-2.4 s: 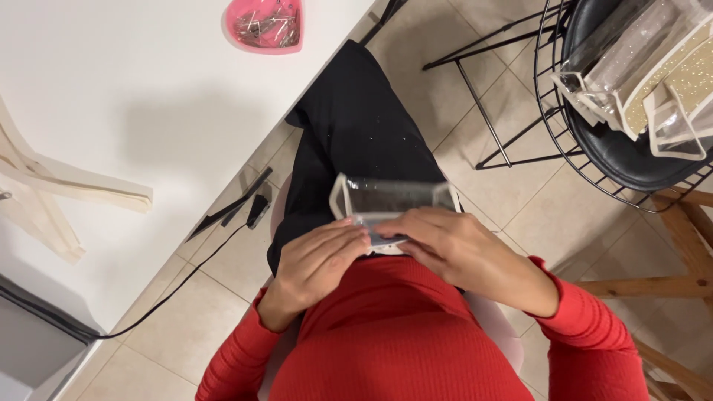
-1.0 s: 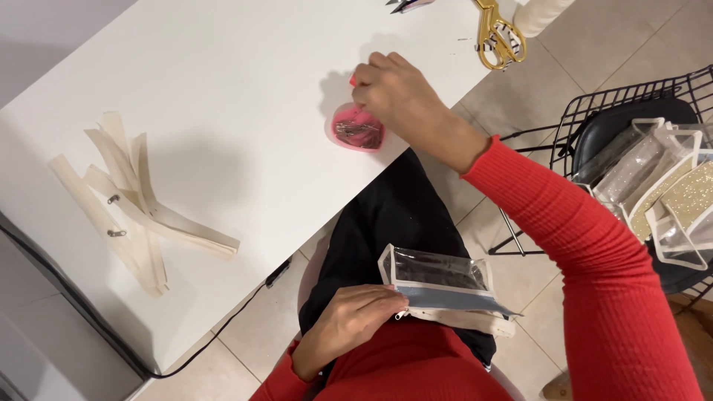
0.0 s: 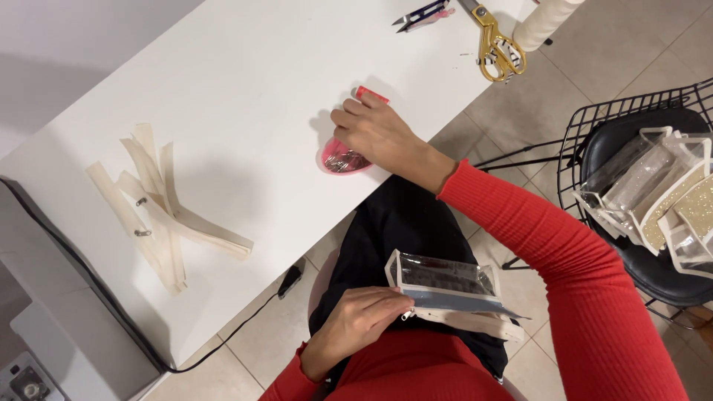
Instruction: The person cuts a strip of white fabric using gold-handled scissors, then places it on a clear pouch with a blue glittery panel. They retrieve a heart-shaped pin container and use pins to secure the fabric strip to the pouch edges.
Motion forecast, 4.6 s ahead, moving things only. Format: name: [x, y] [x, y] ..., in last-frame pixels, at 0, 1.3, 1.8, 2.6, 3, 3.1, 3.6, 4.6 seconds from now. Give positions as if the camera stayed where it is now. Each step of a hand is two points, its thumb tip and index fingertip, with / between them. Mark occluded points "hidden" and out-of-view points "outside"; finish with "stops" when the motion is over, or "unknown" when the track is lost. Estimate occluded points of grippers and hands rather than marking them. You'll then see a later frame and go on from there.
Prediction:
clear pouch with blue glitter panel and white zipper strip: [448, 292] [438, 284] [446, 274] [458, 268] [461, 264] [460, 262] [460, 271] [439, 291]
left hand: [407, 311]/[407, 302] [397, 285]/[398, 277] [401, 283]/[402, 274] [407, 286]/[408, 277] [407, 286]/[409, 279] [409, 287]/[412, 281] [409, 292]/[413, 289] [394, 285]/[399, 290]
right hand: [350, 137]/[350, 135] [427, 288]/[428, 279] [440, 293]/[429, 278] [432, 290]/[430, 281] [437, 290]/[440, 283] [438, 294]/[435, 285] [438, 300]/[438, 291] [447, 297]/[448, 288]

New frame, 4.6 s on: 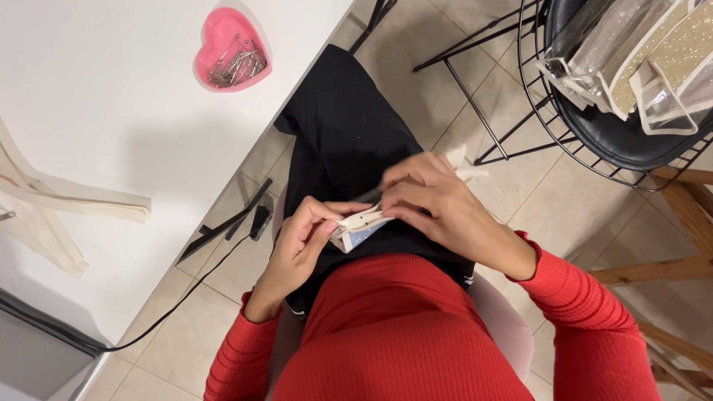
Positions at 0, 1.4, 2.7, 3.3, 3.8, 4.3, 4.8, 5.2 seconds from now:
clear pouch with blue glitter panel and white zipper strip: [381, 214] [361, 197] [373, 203] [375, 209] [378, 209] [373, 208] stops
pink heart-shaped pin container: [232, 52] [232, 52] [205, 83] [213, 89] [213, 90] [201, 78] stops
left hand: [334, 218]/[340, 222] [353, 221]/[354, 213] [357, 225]/[356, 220] [357, 228]/[356, 223] [356, 229]/[356, 222] [347, 223]/[347, 216] [330, 213]/[330, 206] [337, 214]/[337, 207]
right hand: [388, 219]/[386, 209] [381, 184]/[380, 176] [241, 77]/[226, 69] [230, 64]/[230, 64] [221, 76]/[226, 64] [215, 72]/[217, 58] [352, 109]/[348, 106] [415, 126]/[410, 118]

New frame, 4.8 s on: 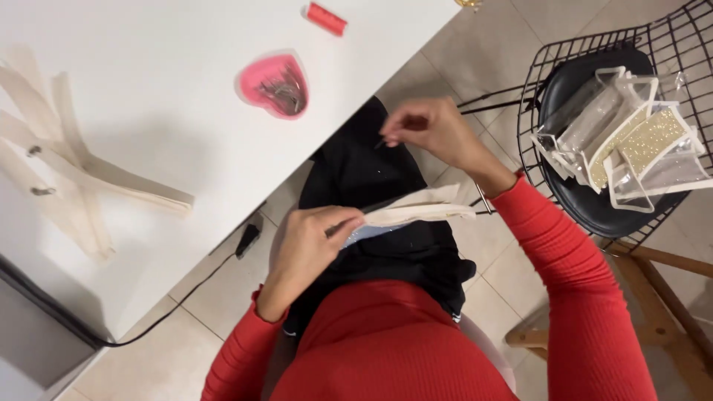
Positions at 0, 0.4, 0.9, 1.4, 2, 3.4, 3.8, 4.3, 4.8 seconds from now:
clear pouch with blue glitter panel and white zipper strip: [396, 215] [396, 220] [396, 213] [395, 210] [399, 213] [398, 223] [401, 219] [395, 233] [388, 247]
sewing pin: [380, 143] hidden hidden hidden hidden [386, 229] hidden hidden hidden
left hand: [360, 220]/[359, 214] [363, 223]/[363, 218] [365, 218]/[364, 211] [369, 222]/[370, 214] [373, 225]/[373, 220] [370, 229]/[375, 218] [391, 228]/[388, 221] [393, 230]/[391, 222] [376, 214]/[373, 209]
right hand: [389, 135]/[386, 132] [434, 162]/[432, 154] [401, 226]/[390, 214] [402, 227]/[391, 214] [397, 225]/[395, 219] [415, 229]/[421, 223] [411, 228]/[418, 220] [409, 233]/[417, 224] [275, 87]/[273, 84]

